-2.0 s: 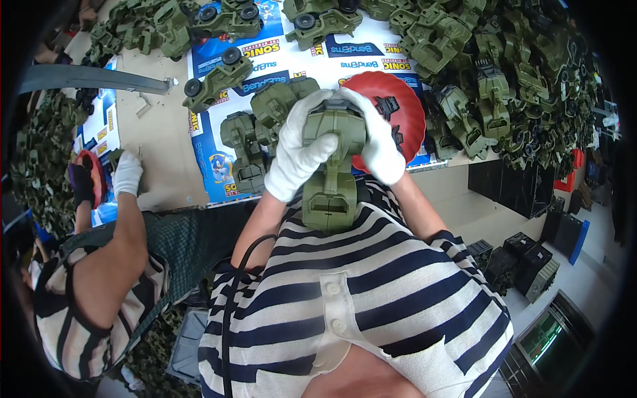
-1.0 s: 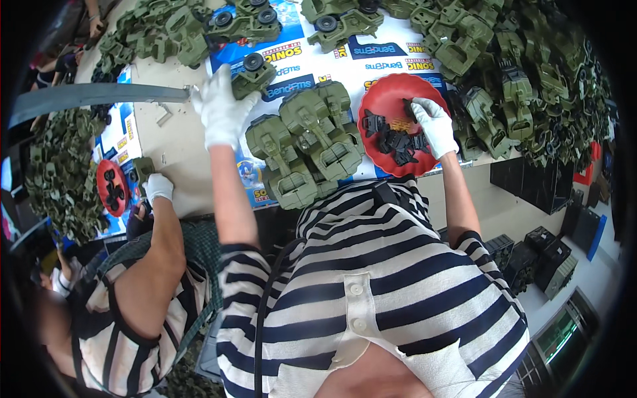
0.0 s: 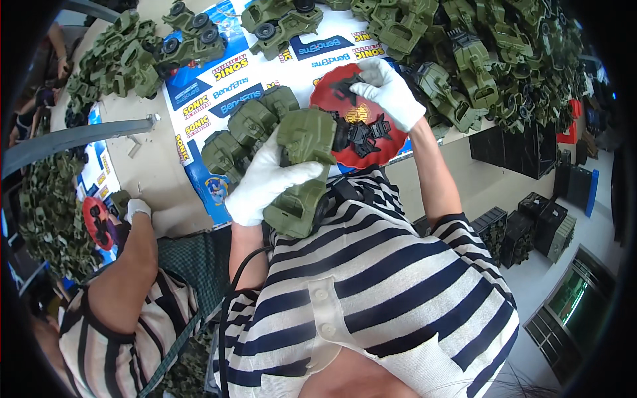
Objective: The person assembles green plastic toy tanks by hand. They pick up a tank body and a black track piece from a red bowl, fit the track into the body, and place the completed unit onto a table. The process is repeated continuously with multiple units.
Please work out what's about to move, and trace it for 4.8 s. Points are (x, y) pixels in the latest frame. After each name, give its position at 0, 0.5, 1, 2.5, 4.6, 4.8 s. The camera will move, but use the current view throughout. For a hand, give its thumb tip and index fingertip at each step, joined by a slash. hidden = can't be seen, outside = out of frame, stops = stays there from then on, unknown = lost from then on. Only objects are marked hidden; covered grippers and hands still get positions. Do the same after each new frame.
green toy jeep: (302, 171) (313, 173) (319, 173) (265, 167) (265, 227) (379, 195)
stack of green toy jeeps: (259, 121) (259, 121) (259, 121) hidden (321, 171) (424, 174)
black plastic part: (347, 88) (338, 88) (338, 102) (252, 109) hidden hidden
left hand: (320, 168)/(310, 120) (337, 168)/(326, 120) (341, 165)/(331, 121) (282, 164)/(224, 122) (236, 212)/(254, 198) (343, 185)/(349, 169)
right hand: (356, 83)/(356, 70) (356, 106)/(336, 86) (361, 109)/(337, 94) (260, 120)/(254, 89) (338, 158)/(346, 126) (453, 170)/(437, 151)

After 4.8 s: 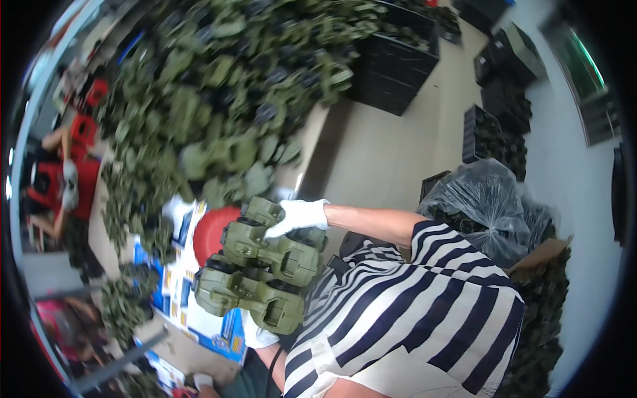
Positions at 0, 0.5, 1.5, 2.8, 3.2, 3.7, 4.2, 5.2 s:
green toy jeep: (249, 296) (368, 131) (457, 35) outside outside hidden hidden hidden
stack of green toy jeeps: (274, 247) (409, 126) (472, 40) outside outside hidden hidden hidden
left hand: (246, 299)/(247, 285) (359, 129)/(362, 126) (456, 34)/(437, 40) outside/(351, 3) outside/(372, 8) (444, 47)/(440, 50) (448, 89)/(442, 89) (322, 308)/(321, 307)
right hand: (263, 236)/(272, 219) (417, 112)/(406, 116) (472, 36)/(467, 41) outside outside (396, 15)/(392, 17) (380, 47)/(374, 50) (254, 248)/(247, 248)

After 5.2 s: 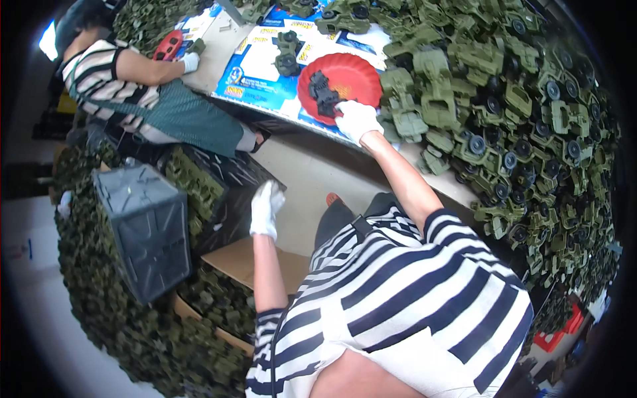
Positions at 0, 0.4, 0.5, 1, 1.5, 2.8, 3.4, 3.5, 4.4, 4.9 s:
green toy jeep: (288, 53) (283, 48) (285, 45) (255, 56) (237, 65) (285, 73) (277, 76) (273, 76) (278, 72) (278, 72)
black plastic part: hidden hidden hidden (353, 107) (355, 81) (327, 55) (295, 46) (290, 46) (290, 54) (290, 54)
left hand: (270, 182)/(272, 180) (297, 62)/(273, 64) (298, 62)/(280, 60) (249, 71)/(245, 62) (242, 64)/(240, 66) (289, 66)/(307, 53) (273, 70)/(288, 40) (261, 66)/(285, 41) (283, 43)/(282, 38) outside
right hand: (339, 118)/(339, 111) (340, 124)/(349, 110) (341, 120)/(349, 108) (347, 113)/(354, 97) (346, 82)/(354, 74) (331, 52)/(324, 51) (301, 44)/(298, 43) (290, 50)/(295, 41) (306, 52)/(313, 48) (348, 68)/(355, 68)

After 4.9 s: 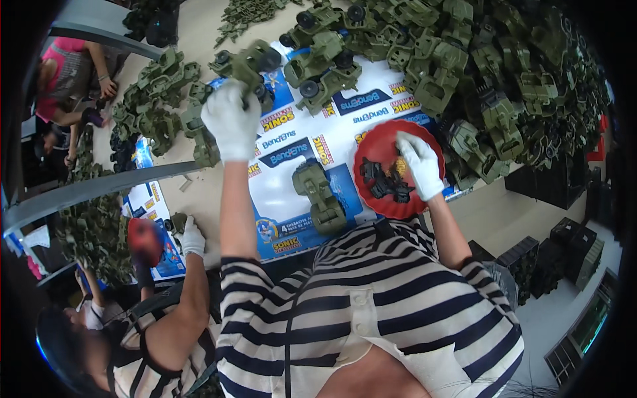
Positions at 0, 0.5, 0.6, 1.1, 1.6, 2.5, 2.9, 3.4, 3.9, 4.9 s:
green toy jeep: (242, 76) (351, 208) (353, 226) (333, 228) (351, 233) (351, 236) (353, 241) (341, 224) (297, 219) (297, 219)
green toy jeep: hidden hidden hidden hidden hidden (291, 142) (291, 142) (291, 142) (291, 142) (286, 182)
black plastic part: (404, 148) (404, 148) (404, 148) (402, 147) (359, 168) (365, 164) (347, 176) (329, 162) (284, 176) hidden
left hand: (251, 99)/(245, 89) (337, 221)/(330, 174) (333, 241)/(335, 167) (338, 229)/(335, 176) (360, 229)/(360, 179) (366, 219)/(355, 171) (352, 227)/(338, 169) (324, 182)/(315, 164) (273, 191)/(265, 177) (294, 174)/(271, 140)
right hand: (398, 145)/(395, 135) (375, 224)/(351, 182) (370, 235)/(341, 200) (398, 153)/(396, 137) (376, 177)/(361, 159) (380, 165)/(360, 160) (357, 195)/(351, 165) (342, 188)/(342, 163) (387, 167)/(388, 157) (407, 158)/(406, 147)

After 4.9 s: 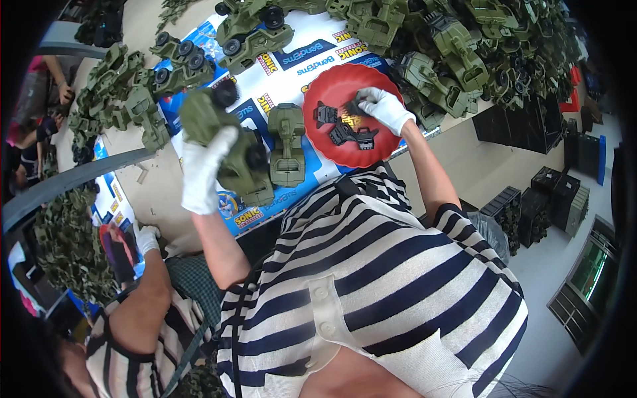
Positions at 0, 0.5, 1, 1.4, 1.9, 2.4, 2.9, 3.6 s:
green toy jeep: (225, 139) (289, 174) (264, 187) (269, 193) (279, 183) (287, 180) (299, 168) (297, 168)
black plastic part: (354, 106) (341, 97) (321, 93) (275, 100) (284, 97) (295, 108) (292, 102) (289, 107)
left hand: (233, 130)/(208, 102) (300, 165)/(279, 123) (274, 177)/(251, 147) (283, 188)/(257, 148) (298, 174)/(278, 129) (302, 163)/(287, 127) (316, 149)/(292, 117) (317, 148)/(289, 117)
right hand: (363, 105)/(360, 96) (362, 97)/(350, 80) (316, 97)/(307, 79) (276, 110)/(268, 94) (302, 111)/(286, 97) (313, 111)/(293, 103) (306, 93)/(286, 98) (302, 99)/(285, 104)

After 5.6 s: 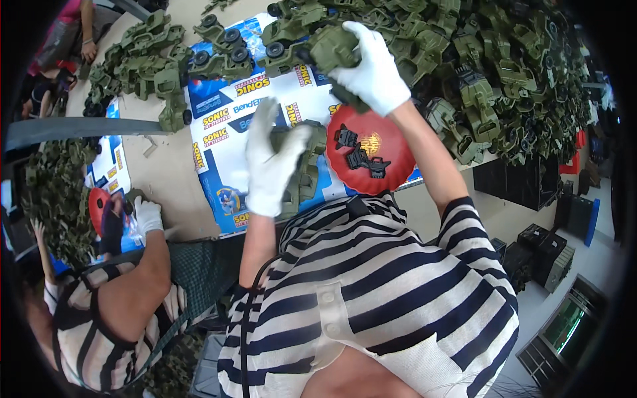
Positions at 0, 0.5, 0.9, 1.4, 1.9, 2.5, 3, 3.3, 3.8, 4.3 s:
green toy jeep: (340, 62) (286, 151) (296, 165) (330, 179) (328, 183) (337, 180) (332, 188) (338, 125) (307, 93) hidden
green toy jeep: (293, 55) (293, 55) (293, 55) (293, 55) (293, 55) (293, 55) (293, 55) (293, 55) (296, 53) (306, 52)
black plastic part: hidden (360, 159) (366, 148) (357, 128) (352, 124) (338, 129) (322, 136) (339, 77) hidden hidden
left hand: (287, 131)/(259, 105) (298, 148)/(277, 116) (312, 164)/(297, 124) (345, 185)/(341, 129) (345, 175)/(342, 135) (343, 178)/(321, 117) (333, 150)/(315, 130) (288, 105)/(277, 96) (285, 69)/(268, 65) (316, 84)/(287, 31)
right hand: (339, 70)/(350, 24) (353, 149)/(355, 117) (368, 146)/(366, 136) (373, 129)/(354, 115) (371, 126)/(349, 117) (353, 116)/(332, 120) (334, 139)/(331, 129) (354, 76)/(345, 77) (311, 63)/(330, 43) (318, 71)/(327, 22)

